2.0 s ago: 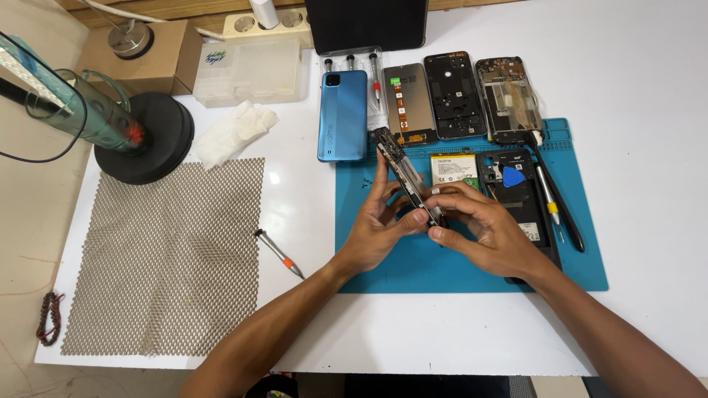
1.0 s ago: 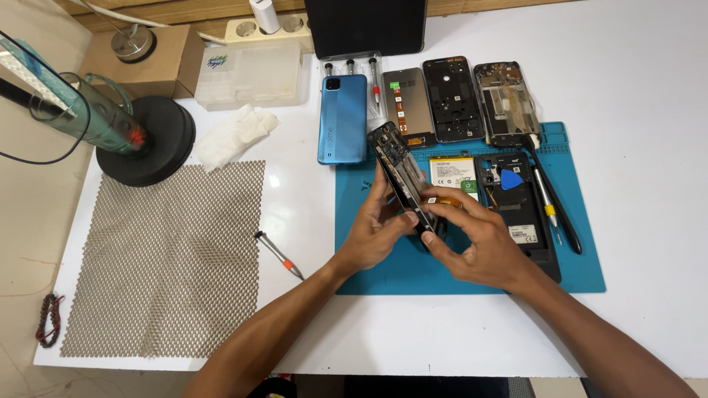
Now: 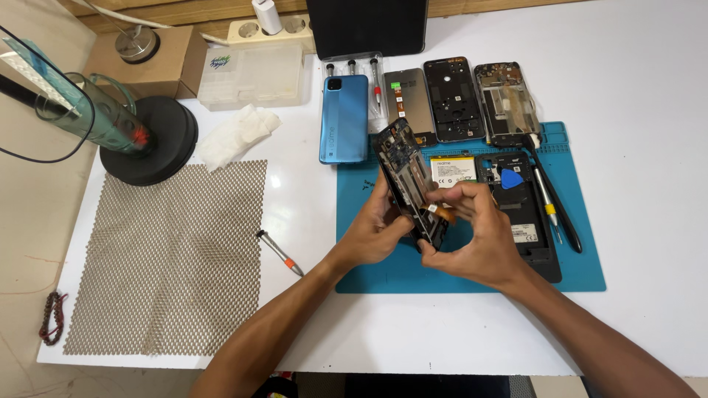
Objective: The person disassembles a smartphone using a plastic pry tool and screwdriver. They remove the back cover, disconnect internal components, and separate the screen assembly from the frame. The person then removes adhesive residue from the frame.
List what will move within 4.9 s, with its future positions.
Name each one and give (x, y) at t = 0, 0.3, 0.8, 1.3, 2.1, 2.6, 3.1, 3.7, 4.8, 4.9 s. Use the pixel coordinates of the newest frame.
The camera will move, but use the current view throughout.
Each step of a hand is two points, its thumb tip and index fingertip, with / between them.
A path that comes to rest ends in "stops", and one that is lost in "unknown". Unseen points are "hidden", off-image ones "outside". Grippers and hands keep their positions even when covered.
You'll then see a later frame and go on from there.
phone frame with black and silver plate: (410, 182) (412, 183) (447, 168) (465, 187) (461, 193) (465, 196) (472, 199) (484, 191) stops
phone screen panel with orange flex cable: (399, 190) (400, 191) (401, 185) (404, 192) (396, 194) (398, 193) (409, 194) (398, 190) (379, 208) (379, 209)
left hand: (410, 218)/(393, 150) (408, 216)/(392, 151) (391, 212)/(383, 151) (394, 210)/(397, 161) (411, 198)/(397, 166) (412, 201)/(396, 170) (426, 208)/(405, 170) (417, 199)/(393, 166) (380, 196)/(410, 198) (376, 190)/(408, 201)
right hand: (422, 247)/(449, 193) (427, 246)/(439, 188) (471, 210)/(463, 174) (468, 185)/(457, 168) (466, 193)/(455, 175) (464, 196)/(463, 174) (463, 192)/(471, 185) (480, 174)/(480, 161) (489, 168)/(483, 158) (484, 171)/(478, 164)

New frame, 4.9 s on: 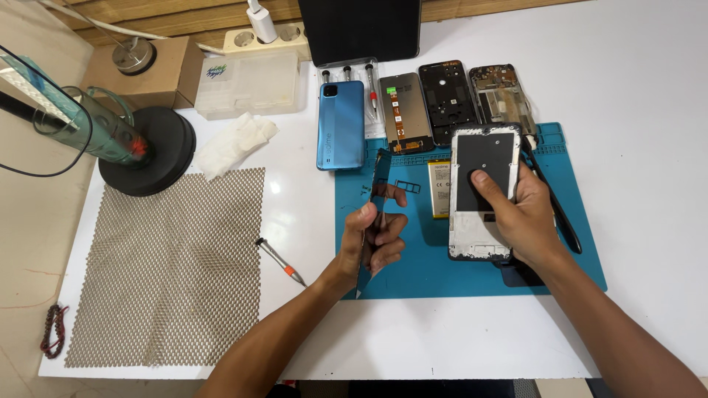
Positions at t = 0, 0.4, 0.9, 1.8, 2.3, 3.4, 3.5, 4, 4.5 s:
phone frame with black and silver plate: (483, 193) (480, 198) (479, 198) (494, 185) (484, 194) (469, 207) stops
phone screen panel with orange flex cable: (374, 217) (374, 219) (387, 219) (416, 235) (400, 241) stops
left hand: (370, 198)/(403, 207) (366, 191)/(395, 214) (389, 195)/(394, 207) (416, 251)/(404, 191) (441, 231)/(439, 208) (430, 222)/(426, 219) (432, 220)/(426, 221) (430, 220)/(427, 224) (428, 224)/(427, 226)
right hand: (477, 176)/(472, 169) (474, 178)/(468, 171) (474, 180)/(468, 174) (487, 175)/(493, 153) (477, 186)/(482, 164) (459, 202)/(474, 181) stops

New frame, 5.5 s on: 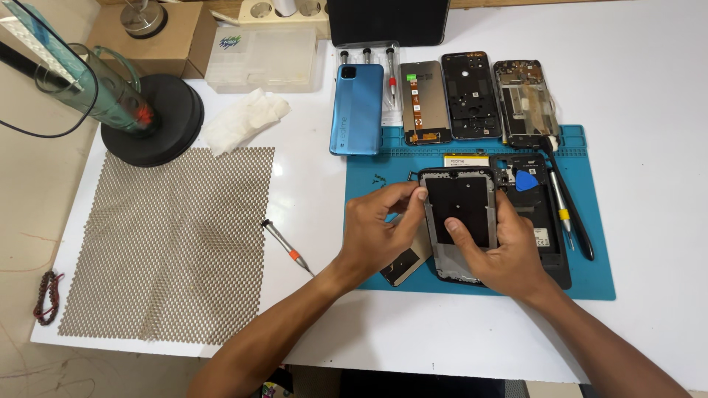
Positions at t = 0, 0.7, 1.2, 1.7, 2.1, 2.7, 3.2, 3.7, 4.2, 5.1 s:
phone frame with black and silver plate: (460, 224) (461, 225) (462, 227) (460, 229) (462, 228) (461, 229) (457, 230) (454, 233) stops
left hand: (423, 196)/(425, 190) (423, 198)/(428, 192) (417, 191)/(424, 172) (413, 185)/(417, 177) (419, 195)/(419, 178) (417, 194)/(416, 185) (409, 199)/(406, 183) (404, 217)/(402, 193) (399, 217)/(392, 206) (404, 214)/(391, 208)
right hand: (451, 227)/(459, 204) (452, 227)/(461, 204) (452, 230)/(457, 201) (452, 234)/(455, 205) (455, 233)/(461, 204) (451, 237)/(460, 213) (450, 239)/(458, 215) (451, 247)/(466, 231) (447, 255)/(460, 236) (446, 251)/(459, 235)

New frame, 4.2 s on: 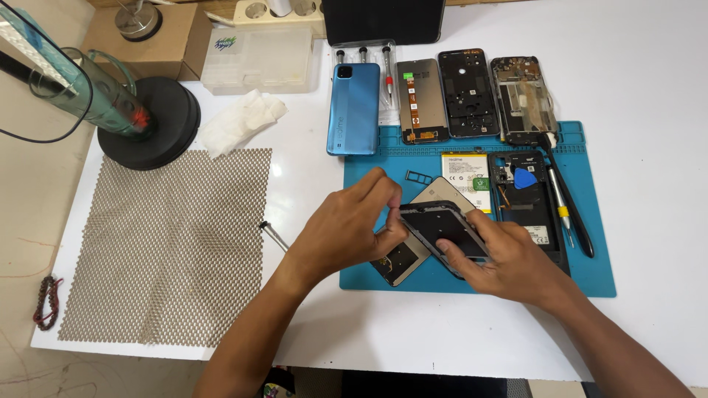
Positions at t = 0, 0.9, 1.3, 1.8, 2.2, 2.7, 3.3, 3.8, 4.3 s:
phone frame with black and silver plate: (448, 235) (448, 231) (480, 214) (470, 221) (459, 227) (457, 227) (449, 228) (446, 227) (465, 223)
left hand: (394, 216)/(387, 205) (399, 213)/(385, 208) (375, 189)/(376, 197) (406, 181)/(406, 158) (411, 189)/(415, 177) (408, 189)/(405, 179) (404, 192)/(393, 187) (400, 190)/(389, 193) (394, 184)/(392, 208)
right hand: (444, 253)/(457, 234) (443, 250)/(455, 233) (471, 215)/(472, 187) (460, 222)/(460, 194) (450, 233)/(452, 202) (449, 233)/(453, 207) (445, 237)/(462, 222) (441, 233)/(454, 224) (455, 221)/(458, 198)

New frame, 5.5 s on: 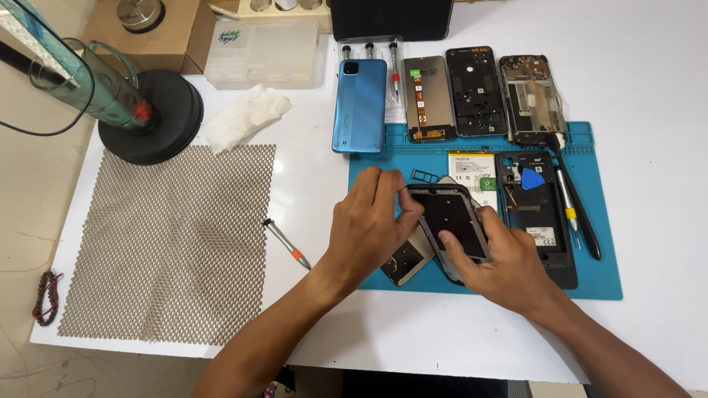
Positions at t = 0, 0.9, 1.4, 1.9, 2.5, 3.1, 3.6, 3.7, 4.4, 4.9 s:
phone frame with black and silver plate: (451, 230) (452, 234) (475, 222) (459, 224) (457, 235) (457, 233) (461, 236) (461, 237) (458, 242) (445, 234)
left hand: (410, 195)/(399, 190) (401, 185)/(400, 205) (424, 195)/(424, 173) (451, 229)/(456, 200) (447, 242)/(455, 214) (445, 243)/(452, 211) (448, 250)/(452, 222) (448, 250)/(454, 220) (450, 243)/(457, 221) (438, 231)/(445, 201)
right hand: (447, 241)/(466, 231) (446, 239)/(450, 216) (468, 220)/(469, 191) (516, 185)/(538, 153) (508, 187)/(507, 179) (498, 200)/(508, 193) (505, 198)/(519, 198) (504, 198)/(521, 200) (506, 190)/(494, 184) (485, 176)/(485, 183)

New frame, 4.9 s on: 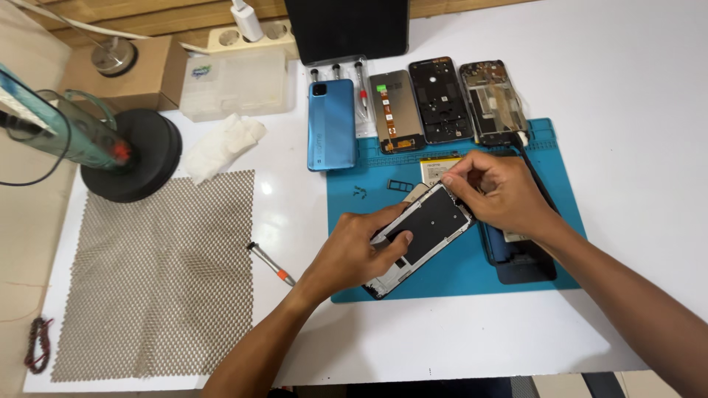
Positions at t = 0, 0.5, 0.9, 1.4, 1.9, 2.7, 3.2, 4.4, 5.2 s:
phone frame with black and silver plate: (415, 240) (411, 232) (415, 233) (414, 235) (413, 232) (411, 226) (412, 229) (419, 241) (422, 246)
left hand: (407, 237)/(412, 208) (401, 231)/(409, 204) (406, 230)/(412, 205) (405, 236)/(412, 211) (405, 231)/(410, 203) (401, 221)/(408, 200) (405, 226)/(410, 205) (412, 244)/(418, 219) (413, 248)/(422, 222)
right hand: (448, 180)/(450, 187) (447, 180)/(435, 181) (453, 165)/(437, 176) (446, 184)/(441, 181) (449, 184)/(442, 171) (454, 170)/(458, 167) (445, 181)/(441, 153) (441, 208)/(433, 198) (444, 214)/(436, 206)

